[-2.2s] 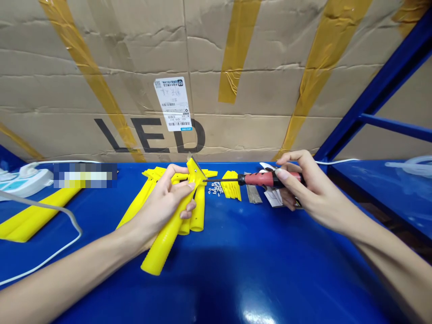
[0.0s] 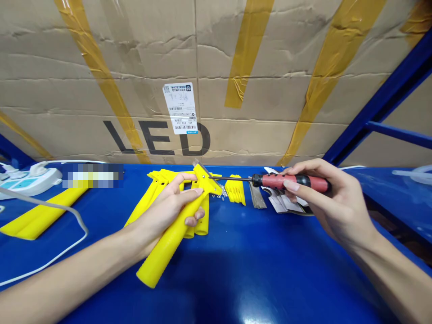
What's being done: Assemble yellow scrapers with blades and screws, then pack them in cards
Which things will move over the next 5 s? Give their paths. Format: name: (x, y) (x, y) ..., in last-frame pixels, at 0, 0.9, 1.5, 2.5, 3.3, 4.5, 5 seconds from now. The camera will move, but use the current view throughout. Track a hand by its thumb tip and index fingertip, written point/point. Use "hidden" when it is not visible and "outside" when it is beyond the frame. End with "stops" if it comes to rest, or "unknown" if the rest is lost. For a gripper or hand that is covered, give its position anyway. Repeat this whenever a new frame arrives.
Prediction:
red and black screwdriver: (273, 181) (270, 183) (270, 180) (265, 183) stops
right hand: (284, 183)/(290, 176) (289, 175)/(291, 170) (292, 176)/(293, 168) (285, 183)/(286, 172) (290, 181)/(293, 173) (288, 176)/(289, 171) (293, 169)/(293, 175)

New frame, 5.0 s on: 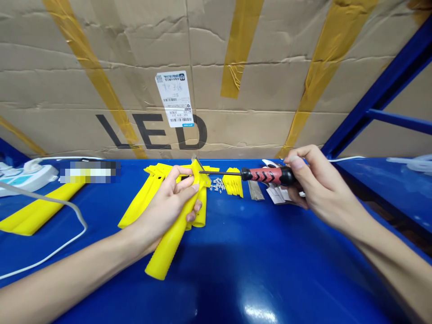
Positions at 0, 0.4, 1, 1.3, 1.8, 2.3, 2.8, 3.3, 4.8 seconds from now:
red and black screwdriver: (262, 175) (263, 176) (262, 172) (262, 173) (262, 175) (267, 176) (268, 177) (266, 179) (258, 212)
left hand: (204, 181)/(194, 176) (204, 182)/(195, 178) (203, 183)/(194, 179) (202, 182)/(193, 176) (203, 184)/(195, 179) (205, 184)/(196, 180) (205, 183)/(195, 178) (209, 187)/(197, 182) (212, 178)/(206, 172)
right hand: (289, 158)/(289, 165) (291, 158)/(292, 166) (287, 166)/(292, 164) (282, 174)/(287, 162) (287, 163)/(294, 167) (288, 164)/(288, 166) (277, 171)/(278, 175) (272, 169)/(276, 176) (243, 208)/(242, 201)

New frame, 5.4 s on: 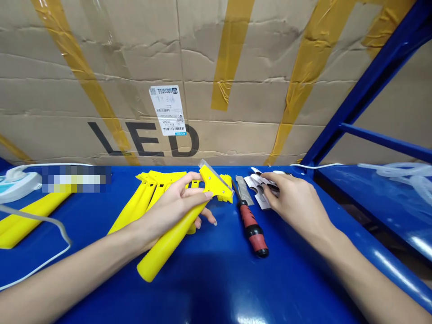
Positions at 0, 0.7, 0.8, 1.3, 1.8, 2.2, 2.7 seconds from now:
yellow scraper with blade: (184, 222) (186, 185) (190, 183) (188, 185) (179, 174) (182, 177) (186, 177)
black and white packaging card: (263, 188) (222, 190) (220, 196) (220, 200) (239, 196) (229, 194) (234, 192)
left hand: (217, 191)/(209, 181) (187, 164)/(193, 159) (186, 165)/(191, 158) (183, 167)/(187, 159) (176, 162)/(175, 153) (185, 168)/(182, 162) (187, 167)/(186, 159)
right hand: (267, 184)/(260, 177) (241, 191)/(240, 179) (237, 195)/(233, 185) (235, 214)/(233, 199) (241, 199)/(254, 216) (223, 210)/(237, 216) (224, 210)/(229, 190)

